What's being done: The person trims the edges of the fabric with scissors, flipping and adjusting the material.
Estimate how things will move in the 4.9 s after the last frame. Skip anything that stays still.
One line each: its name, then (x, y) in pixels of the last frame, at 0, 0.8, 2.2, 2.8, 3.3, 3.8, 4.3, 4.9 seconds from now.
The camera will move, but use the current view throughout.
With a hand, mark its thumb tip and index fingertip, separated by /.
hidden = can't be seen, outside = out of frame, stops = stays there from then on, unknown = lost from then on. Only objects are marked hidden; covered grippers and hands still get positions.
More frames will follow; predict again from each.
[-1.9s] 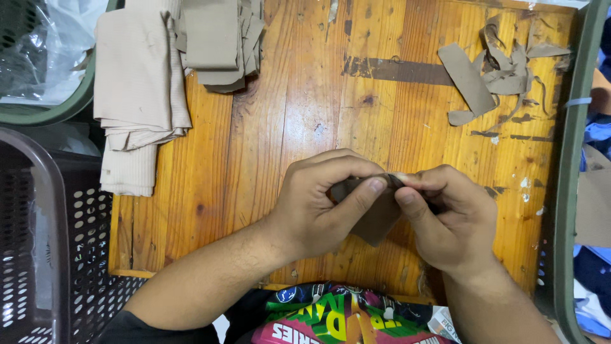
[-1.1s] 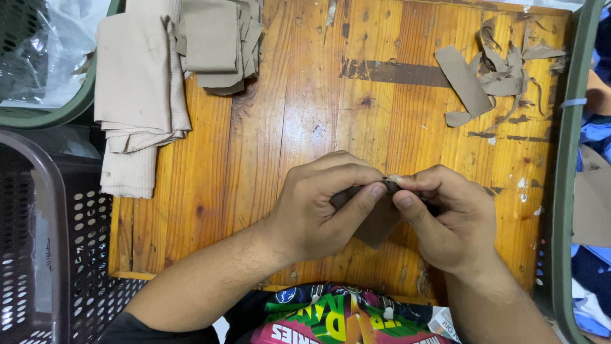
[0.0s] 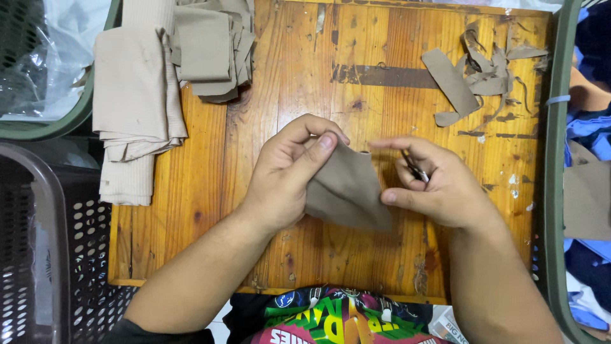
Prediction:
taupe fabric piece: (348, 189) (341, 148) (399, 184) (410, 196) (396, 209) (391, 240) (378, 263) (385, 195)
black and white thread snips: (415, 167) (401, 172) (468, 168) (491, 154) (451, 162) (449, 181) (450, 167) (504, 171)
left hand: (331, 139)/(341, 144) (294, 119)/(297, 120) (356, 221)/(402, 229) (348, 215)/(406, 220) (339, 238)/(384, 247) (343, 263)/(365, 269) (331, 271)/(349, 285) (303, 147)/(285, 80)
right hand: (382, 199)/(374, 144) (378, 172)/(378, 142) (454, 214)/(427, 145) (496, 125)/(464, 114) (436, 191)/(417, 134) (414, 208)/(425, 175) (401, 183)/(410, 177) (446, 185)/(476, 184)

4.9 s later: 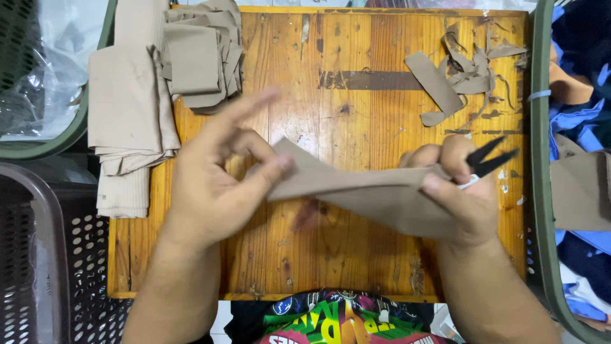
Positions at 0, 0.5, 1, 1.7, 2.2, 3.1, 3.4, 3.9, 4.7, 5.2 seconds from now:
taupe fabric piece: (368, 194) (374, 167) (281, 123) (280, 133) (269, 137) (270, 138) stops
black and white thread snips: (480, 166) (467, 182) (423, 181) (400, 194) (368, 200) (361, 200) (362, 198) (362, 202) (362, 200) (366, 197)
left hand: (287, 152)/(266, 89) (373, 193)/(402, 174) (352, 179)/(341, 149) (340, 175)/(330, 147) (343, 185)/(329, 181) (337, 185)/(312, 162) (335, 187)/(314, 162) (334, 186)/(312, 167) (337, 191)/(317, 178) (339, 191)/(317, 176)
right hand: (427, 183)/(456, 180) (408, 190)/(453, 191) (373, 183)/(398, 176) (366, 192)/(364, 189) (377, 198)/(353, 200) (366, 203)/(361, 227) (366, 202)/(363, 230) (368, 205)/(351, 223) (367, 204)/(362, 234) (370, 203)/(362, 229)

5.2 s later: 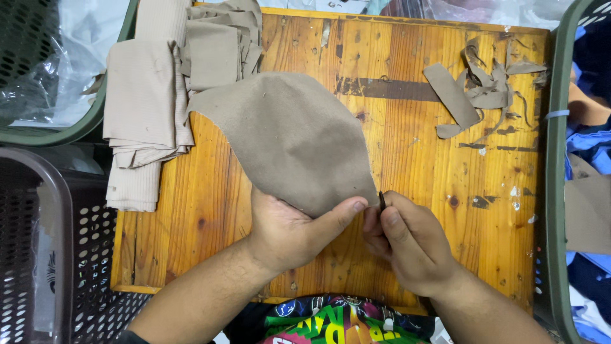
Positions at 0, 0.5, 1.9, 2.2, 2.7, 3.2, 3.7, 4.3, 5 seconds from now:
taupe fabric piece: (296, 142) (305, 148) (303, 144) (304, 145) (305, 146) (309, 148) (311, 148) (313, 149) (316, 152)
left hand: (359, 197)/(337, 181) (365, 206)/(347, 189) (362, 204)/(349, 188) (362, 204)/(345, 186) (365, 207)/(355, 201) (366, 207)/(355, 200) (369, 208)/(361, 205) (367, 209)/(354, 198) (368, 211)/(353, 190)

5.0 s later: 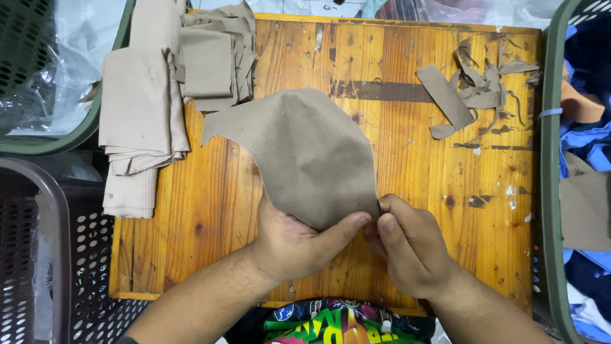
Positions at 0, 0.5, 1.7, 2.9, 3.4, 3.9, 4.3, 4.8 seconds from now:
taupe fabric piece: (308, 157) (309, 156) (333, 170) (328, 165) (376, 189) (326, 170) (314, 185) (301, 183)
black and white thread snips: (380, 211) (388, 208) (400, 204) (400, 212) (444, 194) (425, 190) (413, 180) (382, 207)
left hand: (361, 214)/(345, 194) (362, 216)/(345, 186) (377, 243)/(371, 208) (378, 233)/(378, 229) (369, 239)/(364, 169) (346, 185)/(352, 169) (362, 201)/(358, 184) (352, 196)/(343, 201)
right hand: (385, 218)/(379, 237) (394, 217)/(380, 227) (404, 215)/(383, 205) (413, 212)/(387, 223) (409, 200)/(413, 183) (379, 203)/(390, 169) (408, 188)/(376, 170) (387, 212)/(365, 221)

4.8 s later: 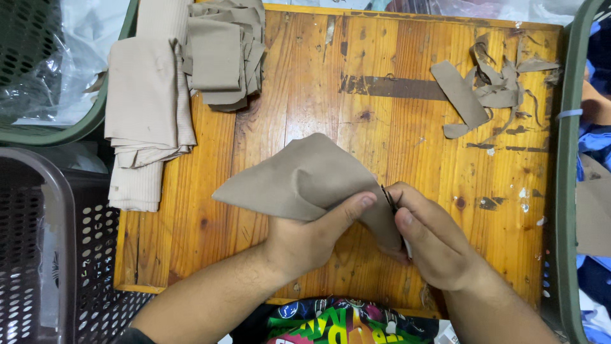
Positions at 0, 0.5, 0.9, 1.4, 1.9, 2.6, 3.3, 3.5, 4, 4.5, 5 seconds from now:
taupe fabric piece: (310, 182) (309, 183) (306, 183) (309, 187) (312, 185) (319, 189) (320, 191) (321, 193) (318, 191) (317, 192) (318, 196)
left hand: (364, 196)/(354, 201) (363, 197)/(366, 197) (363, 197)/(361, 200) (368, 202)/(363, 207) (367, 201)/(355, 204) (376, 210)/(377, 185) (379, 218)/(382, 176) (380, 218)/(381, 178) (377, 219)/(377, 178) (373, 217)/(371, 204) (366, 215)/(369, 214)
right hand: (400, 214)/(375, 222) (394, 215)/(380, 221) (399, 217)/(379, 215) (397, 218)/(380, 218) (395, 219)/(381, 214) (397, 219)/(380, 217) (400, 224)/(382, 226) (401, 223)/(386, 231) (400, 229)/(381, 230) (400, 227)/(386, 232) (397, 231)/(374, 229)

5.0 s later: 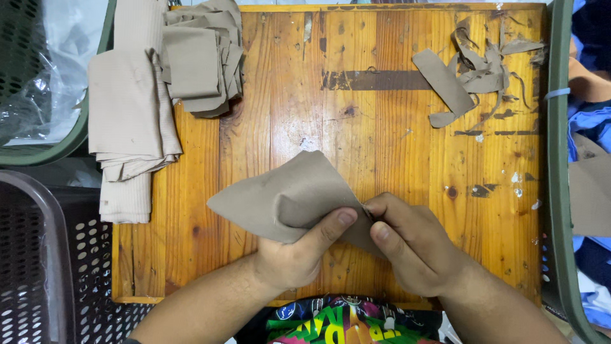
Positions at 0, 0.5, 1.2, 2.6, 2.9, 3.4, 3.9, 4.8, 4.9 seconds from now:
black and white thread snips: (368, 213) (371, 214) (371, 216) (374, 216) (373, 215) (375, 215) (376, 214) (382, 204) (380, 207)
left hand: (347, 214)/(350, 213) (352, 215)/(352, 220) (348, 216)/(354, 196) (357, 218)/(354, 235) (357, 220)/(355, 236) (358, 223)/(367, 229) (359, 223)/(362, 236) (363, 226)/(369, 231) (362, 225)/(372, 223)
right hand: (379, 228)/(359, 227) (381, 227)/(367, 228) (381, 228)/(362, 229) (382, 228)/(368, 226) (381, 227)/(367, 227) (383, 229)/(368, 224) (384, 227)/(372, 224) (392, 218)/(380, 224) (391, 222)/(378, 217)

